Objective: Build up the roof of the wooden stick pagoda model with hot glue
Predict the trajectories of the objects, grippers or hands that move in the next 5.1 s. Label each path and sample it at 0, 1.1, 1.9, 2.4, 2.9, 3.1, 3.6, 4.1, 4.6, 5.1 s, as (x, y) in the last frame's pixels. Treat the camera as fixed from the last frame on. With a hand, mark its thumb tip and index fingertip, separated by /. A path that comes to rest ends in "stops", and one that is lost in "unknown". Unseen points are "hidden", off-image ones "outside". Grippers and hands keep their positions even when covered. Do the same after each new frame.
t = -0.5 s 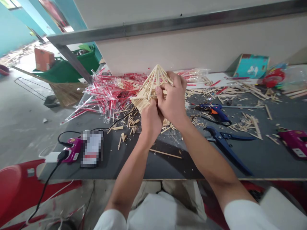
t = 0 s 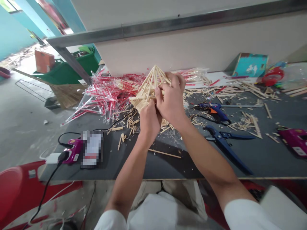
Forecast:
left hand: (158, 109)/(160, 108) (161, 110)/(161, 105) (162, 108)/(162, 108) (161, 107)/(162, 106) (158, 104)/(161, 111) (159, 103)/(160, 111) (158, 103)/(159, 111) (159, 102)/(161, 111) stops
right hand: (159, 89)/(155, 91) (160, 88)/(156, 90) (160, 89)/(156, 92) (161, 88)/(156, 91) (165, 90)/(159, 94) (171, 88)/(165, 94) (170, 91)/(167, 96) stops

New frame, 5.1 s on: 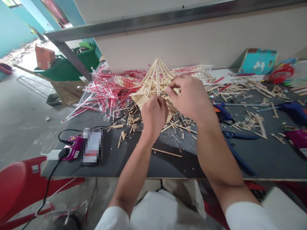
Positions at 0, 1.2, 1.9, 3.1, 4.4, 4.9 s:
short wooden stick: (158, 83) (158, 82) (153, 102) (161, 128) (161, 126) (158, 125)
left hand: (160, 97)/(161, 108) (158, 97)/(160, 106) (148, 116)/(149, 123) (156, 133)/(156, 132) (157, 132)/(157, 134) (155, 124)/(160, 124)
right hand: (170, 90)/(168, 94) (168, 91)/(167, 93) (169, 93)/(167, 81) (164, 130)/(163, 132) (166, 130)/(162, 129) (163, 128)/(162, 129)

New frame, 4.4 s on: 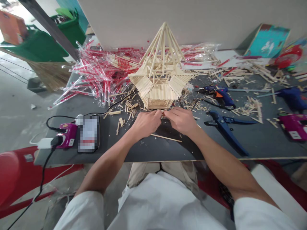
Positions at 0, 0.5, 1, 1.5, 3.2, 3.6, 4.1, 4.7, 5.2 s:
blue cutting shears: (223, 126) (223, 126) (223, 126) (223, 126) (214, 134) (177, 124) (170, 122) (170, 122) (173, 120)
left hand: (159, 119)/(158, 120) (158, 109)/(162, 109) (158, 107)/(159, 110) (162, 115)/(163, 120) (157, 114)/(159, 117) (158, 116)/(160, 115) (159, 117)/(162, 115) (158, 116)/(160, 117) (158, 116)/(161, 114)
right hand: (168, 116)/(163, 116) (166, 114)/(163, 115) (166, 114)/(164, 117) (166, 115)/(164, 115) (211, 136)/(215, 134) (179, 132)/(182, 139) (172, 131)/(174, 136) (170, 129)/(175, 137) (174, 129)/(178, 135)

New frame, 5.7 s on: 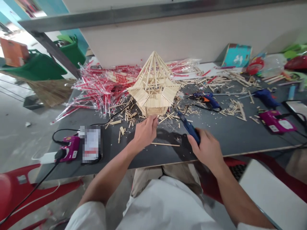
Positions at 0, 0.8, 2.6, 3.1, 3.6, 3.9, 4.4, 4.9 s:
short wooden stick: (158, 116) hidden (158, 117) (153, 96) (154, 72) (154, 79) hidden hidden
blue cutting shears: (189, 127) (202, 135) (186, 124) stops
blue glue gun with orange trigger: (208, 100) (208, 100) hidden (203, 25) (183, 28) (169, 41) (156, 58) (170, 46)
left hand: (156, 121)/(157, 118) (158, 122)/(159, 119) (156, 119)/(157, 113) (153, 103)/(155, 87) (151, 83)/(156, 68) (150, 84)/(153, 77) (150, 73)/(148, 70) (121, 79)/(123, 83)
right hand: (189, 136)/(193, 130) (204, 121)/(208, 113) unknown

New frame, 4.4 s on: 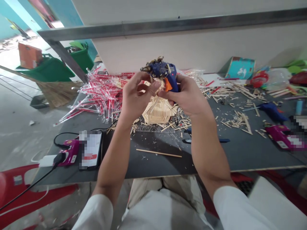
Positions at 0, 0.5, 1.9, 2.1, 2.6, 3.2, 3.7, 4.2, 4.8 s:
wooden stick pagoda model: (158, 103) (158, 103) (158, 103) (158, 103) (158, 103) (158, 103) (158, 103) (158, 99) (159, 96)
short wooden stick: hidden hidden (166, 102) (169, 105) (154, 98) (150, 89) (153, 92) (149, 96) (150, 101)
blue glue gun with orange trigger: (163, 72) (177, 60) (173, 70) (171, 72) (180, 61) (197, 64) (192, 69) (189, 73) (187, 77)
left hand: (156, 84)/(154, 81) (127, 88)/(128, 91) (166, 119)/(170, 88) (167, 122)/(171, 89) (157, 115)/(155, 88) (153, 103)/(151, 77) (155, 107)/(153, 80) (149, 109)/(148, 86) (150, 113)/(152, 90)
right hand: (155, 94)/(166, 87) (165, 82)/(176, 78) (165, 94)/(175, 86) (163, 95)/(173, 87) (170, 85)/(179, 81) (187, 76)/(198, 72) (187, 82)/(194, 76) unknown

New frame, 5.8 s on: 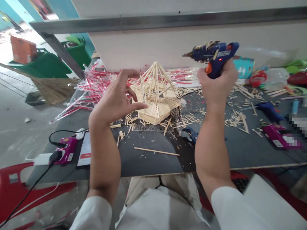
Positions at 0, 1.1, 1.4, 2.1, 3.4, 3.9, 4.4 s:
short wooden stick: (143, 91) (142, 89) (142, 89) (141, 88) (136, 85) stops
blue glue gun with orange trigger: (215, 54) (196, 69) (194, 70) (196, 69) (195, 71) (197, 69) (198, 69)
left hand: (148, 108)/(141, 78) (152, 105)/(142, 78) (152, 105)/(142, 78) (149, 103)/(142, 76) (142, 100)/(136, 74) stops
right hand: (202, 71)/(206, 67) (195, 81)/(196, 64) (196, 81)/(194, 66) (196, 81)/(194, 66) (199, 81)/(193, 67) (200, 81)/(195, 66) (201, 81)/(197, 65)

